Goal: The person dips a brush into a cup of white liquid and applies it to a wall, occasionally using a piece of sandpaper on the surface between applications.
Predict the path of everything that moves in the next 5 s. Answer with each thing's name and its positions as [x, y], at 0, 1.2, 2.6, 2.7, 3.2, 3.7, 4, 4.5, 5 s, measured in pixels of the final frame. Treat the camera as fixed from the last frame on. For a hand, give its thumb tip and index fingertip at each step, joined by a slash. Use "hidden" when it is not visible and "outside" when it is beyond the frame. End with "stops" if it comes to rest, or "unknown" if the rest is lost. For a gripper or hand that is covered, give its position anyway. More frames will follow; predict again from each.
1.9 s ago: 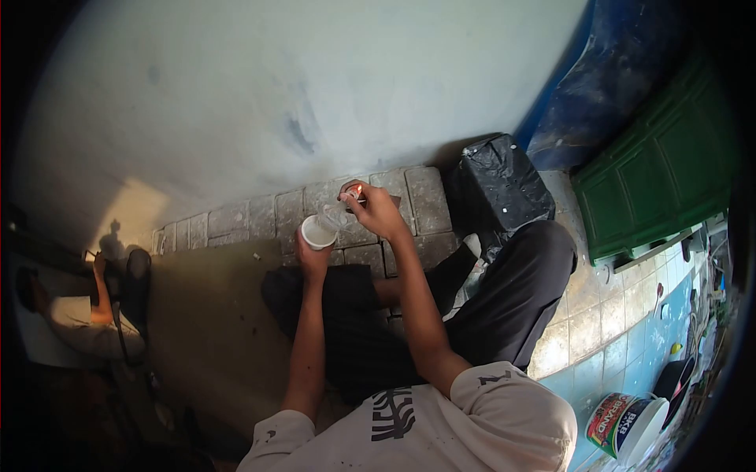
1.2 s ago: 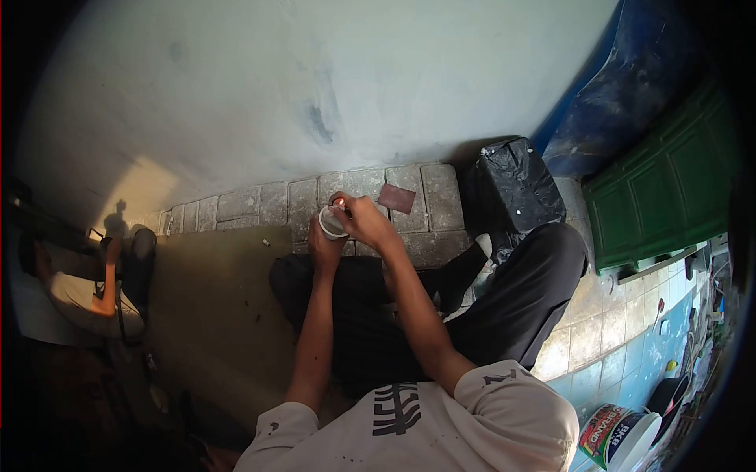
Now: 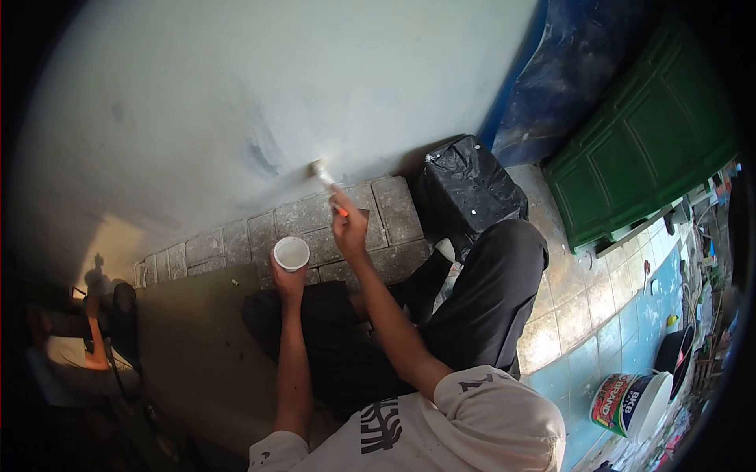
paintbrush with orange-tipped handle: [331, 188] [314, 202] [281, 238] [284, 235] [297, 230] [301, 227] [281, 193] [252, 163] [230, 158]
right hand: [344, 206]/[343, 187] [328, 202]/[327, 192] [280, 237]/[282, 230] [286, 227]/[288, 219] [306, 212]/[303, 209] [311, 211]/[310, 209] [290, 182]/[288, 180] [254, 160]/[253, 154] [229, 163]/[227, 153]

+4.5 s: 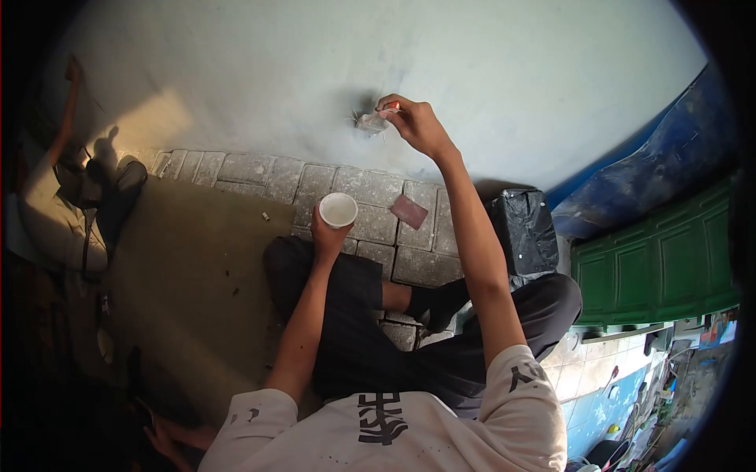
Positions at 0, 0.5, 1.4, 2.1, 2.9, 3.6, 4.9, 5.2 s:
paintbrush with orange-tipped handle: [378, 116] [387, 100] [378, 55] [381, 109] [375, 133] [378, 166] [363, 160] [367, 108]
right hand: [382, 114]/[382, 108] [386, 103]/[385, 93] [388, 82]/[379, 64] [389, 142]/[380, 126] [388, 170]/[374, 156] [385, 182]/[374, 170] [369, 187]/[360, 173] [369, 116]/[370, 107]

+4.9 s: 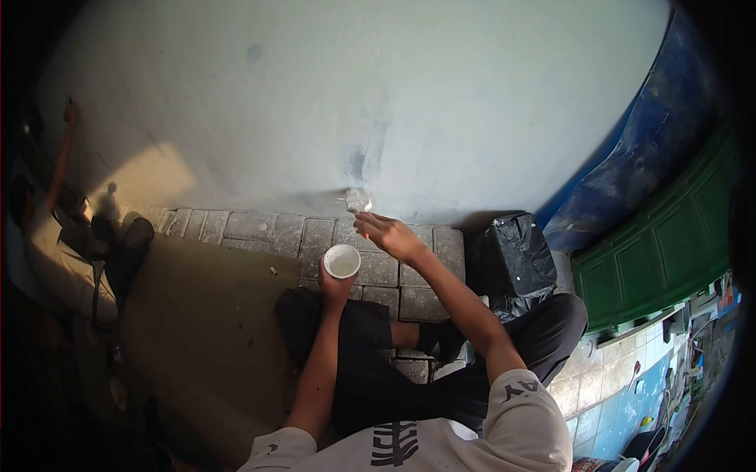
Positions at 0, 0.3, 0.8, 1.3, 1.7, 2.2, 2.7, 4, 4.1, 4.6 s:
paintbrush with orange-tipped handle: [359, 211] [357, 164] [356, 203] [359, 149] [366, 205] [371, 188] [386, 132] [379, 205] [377, 171] [384, 178]
right hand: [367, 235]/[357, 223] [359, 172]/[359, 162] [368, 225]/[356, 213] [368, 184]/[362, 167] [374, 226]/[365, 213] [382, 219]/[371, 208] [391, 167]/[389, 148] [383, 218]/[377, 203] [386, 194]/[381, 175] [399, 186]/[397, 178]

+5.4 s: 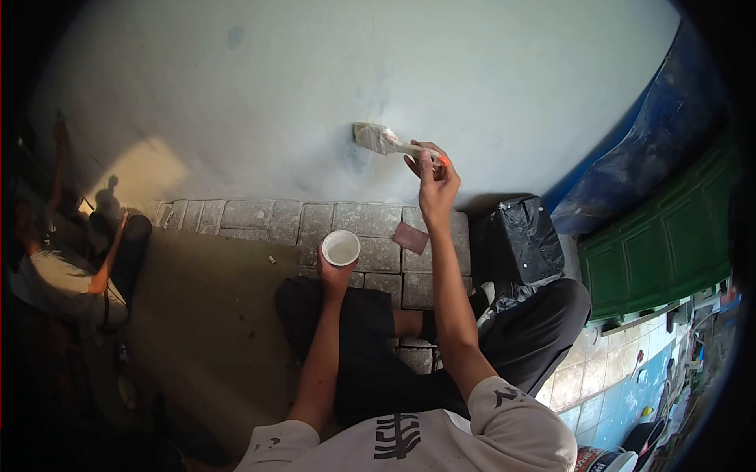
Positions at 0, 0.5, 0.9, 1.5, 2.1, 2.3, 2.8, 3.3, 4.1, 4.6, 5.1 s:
paintbrush with orange-tipped handle: [398, 146] [393, 162] [373, 156] [372, 153] [374, 116] [365, 126] [364, 194] [360, 177] [352, 131] [367, 143] [365, 164]
right hand: [425, 152]/[420, 144] [414, 170]/[409, 161] [396, 152]/[393, 144] [384, 155]/[381, 145] [388, 125]/[386, 117] [385, 161]/[369, 147] [373, 213]/[363, 197] [375, 210]/[363, 194] [362, 151]/[357, 133] [374, 148]/[370, 136] [374, 177]/[368, 163]

